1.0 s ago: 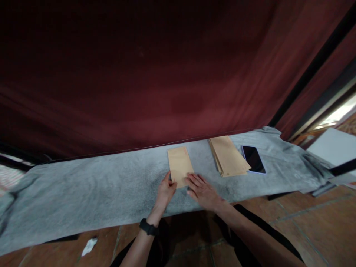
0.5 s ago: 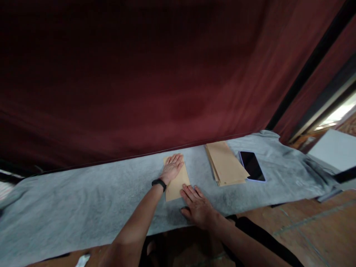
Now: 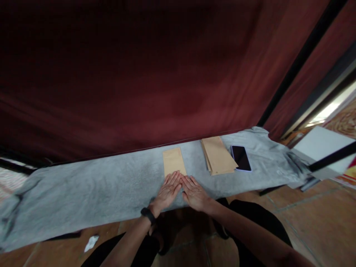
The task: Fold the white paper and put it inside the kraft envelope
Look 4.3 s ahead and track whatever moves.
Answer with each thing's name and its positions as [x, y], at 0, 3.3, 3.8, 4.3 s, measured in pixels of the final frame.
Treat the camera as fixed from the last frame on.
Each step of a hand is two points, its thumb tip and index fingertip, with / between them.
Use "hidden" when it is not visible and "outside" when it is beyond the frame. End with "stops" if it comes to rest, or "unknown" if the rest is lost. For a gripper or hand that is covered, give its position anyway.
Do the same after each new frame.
kraft envelope: [175, 168] [217, 154] stops
smartphone in purple case: [241, 158] [242, 155] [215, 160] [180, 167]
left hand: [180, 187]/[182, 175] [209, 169]/[204, 162] [190, 195]/[188, 191] [172, 163]/[185, 161]
right hand: [182, 194]/[180, 182] [240, 159]/[247, 154] unknown

